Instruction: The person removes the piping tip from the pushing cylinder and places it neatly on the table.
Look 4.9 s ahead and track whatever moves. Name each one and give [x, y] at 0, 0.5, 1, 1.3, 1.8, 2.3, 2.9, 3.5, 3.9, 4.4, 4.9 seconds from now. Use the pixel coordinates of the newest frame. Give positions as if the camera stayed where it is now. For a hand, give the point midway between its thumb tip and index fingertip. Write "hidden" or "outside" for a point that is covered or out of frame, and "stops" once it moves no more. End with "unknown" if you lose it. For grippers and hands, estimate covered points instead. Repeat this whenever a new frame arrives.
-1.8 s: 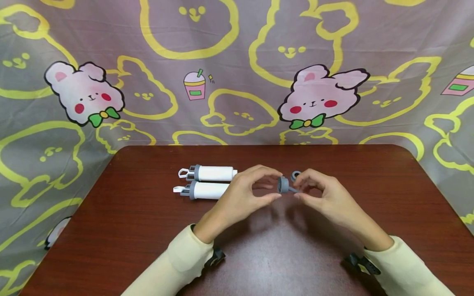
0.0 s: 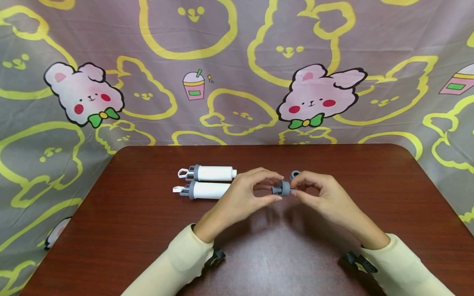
gray ring cap: [285, 188] [285, 189] [285, 189] [284, 188] [286, 188] [287, 189] [289, 188] [292, 187] [292, 188] [294, 189] [300, 188]
right hand: [291, 192] [291, 192] [291, 191] [289, 189] [288, 189] [288, 189] [289, 188] [293, 188] [293, 189] [295, 190] [301, 189]

